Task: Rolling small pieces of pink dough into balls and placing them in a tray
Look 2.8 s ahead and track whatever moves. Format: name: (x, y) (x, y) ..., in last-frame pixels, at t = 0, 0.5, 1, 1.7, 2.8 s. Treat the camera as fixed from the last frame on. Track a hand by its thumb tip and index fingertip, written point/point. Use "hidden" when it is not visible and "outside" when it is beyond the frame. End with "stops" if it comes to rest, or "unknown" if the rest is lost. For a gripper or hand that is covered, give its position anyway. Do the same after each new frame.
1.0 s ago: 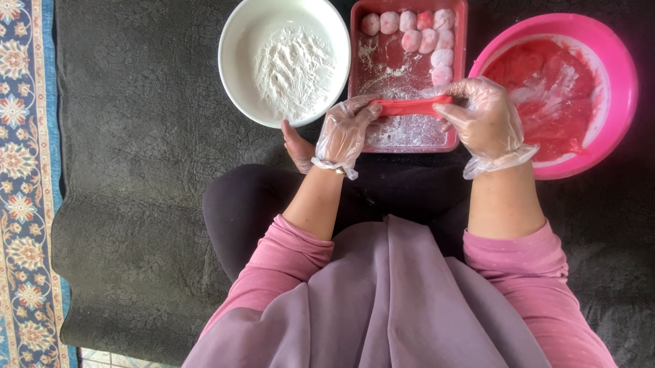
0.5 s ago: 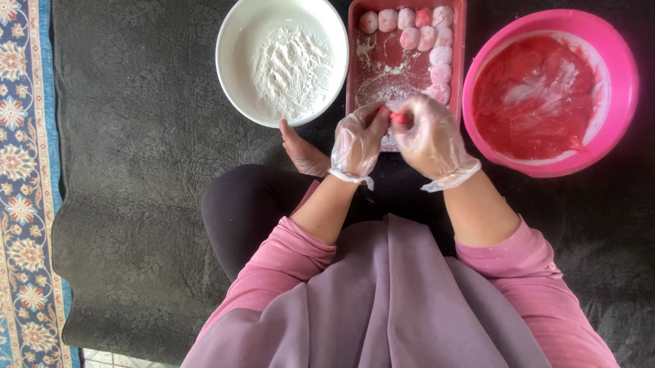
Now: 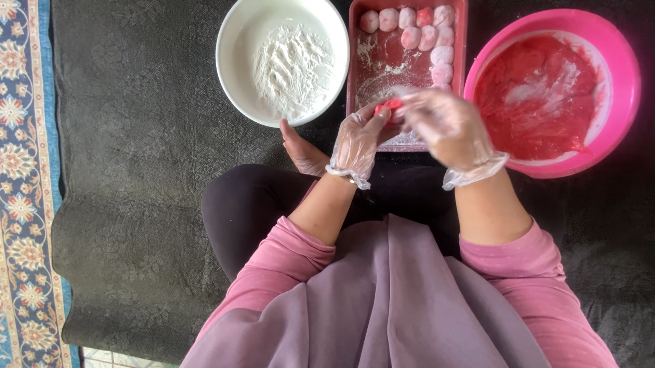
small piece of pink dough: (389, 106) (393, 113) (400, 114) (411, 104) (392, 112)
left hand: (393, 105)/(394, 96) (408, 114)/(406, 105) (386, 113)/(389, 105) (385, 103)/(385, 95) (393, 114)/(399, 101)
right hand: (408, 114)/(396, 97) (394, 119)/(389, 103) (414, 109)/(416, 104) (446, 93)/(449, 83) (393, 120)/(386, 93)

